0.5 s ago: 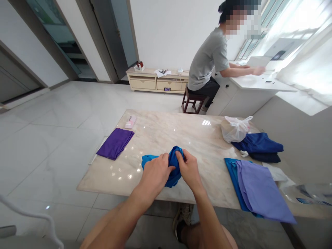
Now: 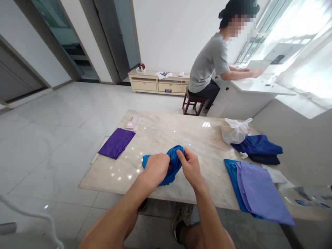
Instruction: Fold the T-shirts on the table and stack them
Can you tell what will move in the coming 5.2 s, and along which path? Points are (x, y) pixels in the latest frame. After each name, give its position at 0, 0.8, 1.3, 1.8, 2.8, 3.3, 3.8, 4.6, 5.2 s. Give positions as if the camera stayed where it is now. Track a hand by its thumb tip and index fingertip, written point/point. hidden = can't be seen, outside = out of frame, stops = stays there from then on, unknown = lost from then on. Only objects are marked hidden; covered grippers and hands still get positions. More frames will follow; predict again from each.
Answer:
bright blue T-shirt with white logos: (170, 167) (171, 168) (174, 172) (177, 173) (171, 168) (170, 166) (168, 162) (166, 174) (173, 177)
left hand: (169, 164)/(167, 166) (174, 165)/(169, 162) (176, 163)/(174, 166) (177, 147)/(175, 152) unknown
right hand: (178, 148)/(178, 156) (175, 149)/(176, 158) (179, 153)/(181, 161) (176, 174)/(176, 170) unknown

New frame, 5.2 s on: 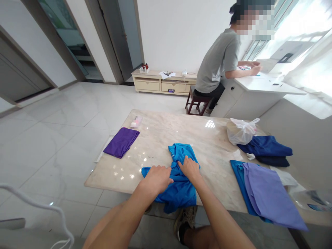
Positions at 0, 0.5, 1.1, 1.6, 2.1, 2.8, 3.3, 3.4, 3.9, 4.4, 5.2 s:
bright blue T-shirt with white logos: (177, 178) (174, 171) (177, 181) (179, 177) (191, 182) (189, 170) (190, 166) (189, 170) (185, 173) (174, 175) (177, 196)
left hand: (171, 180)/(169, 174) (177, 152)/(172, 146) (188, 154)/(186, 161) (174, 147)/(171, 153) (196, 178)/(188, 167) (205, 179)/(192, 166) (178, 140)/(174, 145) (174, 139)/(169, 144) (164, 153)/(161, 154) (152, 137)/(150, 137) (152, 156)/(151, 152)
right hand: (179, 161)/(185, 160) (190, 145)/(183, 146) (189, 157)/(187, 143) (205, 148)/(202, 148) (211, 145)/(210, 148) (207, 144)/(208, 148) (221, 145)/(219, 147) (217, 146)/(215, 146) (220, 145)/(219, 154) (203, 163)/(206, 167) (216, 162)/(213, 167)

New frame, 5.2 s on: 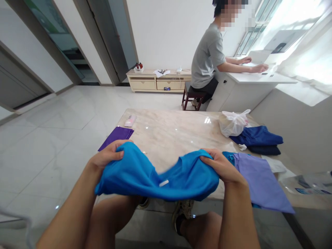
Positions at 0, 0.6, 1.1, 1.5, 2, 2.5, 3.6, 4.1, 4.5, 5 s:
bright blue T-shirt with white logos: (158, 183) (165, 161) (166, 164) (168, 173) (168, 164) (169, 163) (170, 157) stops
left hand: (134, 148)/(137, 145) (129, 130)/(127, 128) (129, 129)/(128, 126) (133, 150)/(135, 148) (151, 155)/(148, 143) (154, 151)/(151, 142) (154, 167)/(152, 162) (118, 210)/(122, 213) (120, 211)/(123, 214) (113, 206)/(118, 208)
right hand: (197, 151)/(198, 157) (210, 136)/(210, 138) (212, 139)/(211, 137) (204, 153)/(199, 153) (189, 153)/(192, 145) (183, 150)/(187, 142) (191, 175)/(195, 168) (194, 218)/(191, 208) (195, 218)/(192, 209) (197, 217)/(193, 209)

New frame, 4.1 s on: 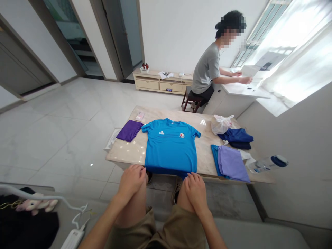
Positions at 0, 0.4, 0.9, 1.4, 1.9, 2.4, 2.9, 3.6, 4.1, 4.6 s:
left hand: (144, 168)/(144, 171) (145, 168)/(145, 172) (140, 166)/(141, 169) (144, 175)/(147, 174) (138, 185)/(139, 171) (125, 179)/(124, 169) (132, 178)/(133, 172) (156, 149)/(155, 142) (145, 149)/(143, 149) (155, 147)/(154, 147)
right hand: (187, 177)/(186, 174) (188, 177)/(186, 174) (190, 176)/(187, 174) (192, 178)/(190, 175) (194, 179)/(191, 174) (196, 180)/(194, 175) (189, 179)/(191, 181) (176, 152)/(180, 146) (178, 153)/(182, 155) (178, 155)/(180, 154)

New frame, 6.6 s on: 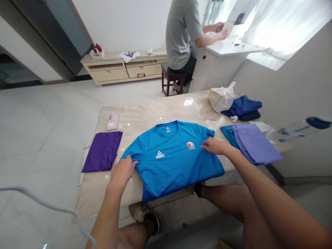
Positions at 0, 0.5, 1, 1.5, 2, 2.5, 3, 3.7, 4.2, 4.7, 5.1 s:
left hand: (136, 161)/(130, 161) (149, 168)/(146, 153) (147, 167)/(144, 155) (146, 165)/(144, 154) (147, 164)/(144, 154) (147, 158)/(145, 152) (126, 152)/(125, 150) (131, 154)/(129, 158) (141, 153)/(141, 152) (163, 165)/(164, 157) (175, 163)/(183, 159)
right hand: (203, 147)/(203, 147) (209, 134)/(215, 136) (204, 144)/(207, 142) (216, 131)/(220, 135) (215, 137)/(220, 140) (220, 135)/(222, 135) (201, 134)/(197, 135) (196, 138)/(196, 137) (195, 139)/(196, 138) (200, 143)/(199, 143) (196, 147)/(194, 147)

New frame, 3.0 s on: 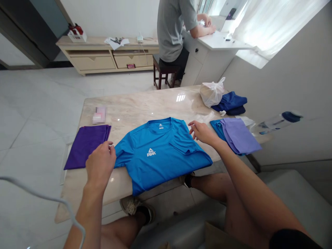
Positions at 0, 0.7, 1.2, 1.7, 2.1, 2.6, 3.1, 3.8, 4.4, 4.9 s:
bright blue T-shirt with white logos: (164, 152) (164, 152) (166, 152) (169, 152) (169, 150) (165, 151) (163, 157) (164, 163) (166, 163) (162, 153)
left hand: (113, 147)/(112, 145) (120, 149)/(116, 153) (130, 147)/(130, 146) (153, 159)/(154, 150) (166, 155)/(174, 152) (155, 145)/(151, 134) (149, 163)/(148, 151) (136, 159)/(135, 151) (139, 159)/(138, 153) (133, 129)/(133, 128)
right hand: (191, 127)/(187, 128) (186, 131)/(186, 130) (186, 132)/(186, 131) (190, 136)/(189, 136) (186, 139)/(184, 140) (177, 143)/(176, 133) (183, 154)/(178, 149) (184, 144)/(180, 139) (186, 148)/(181, 143) (178, 120)/(178, 119)

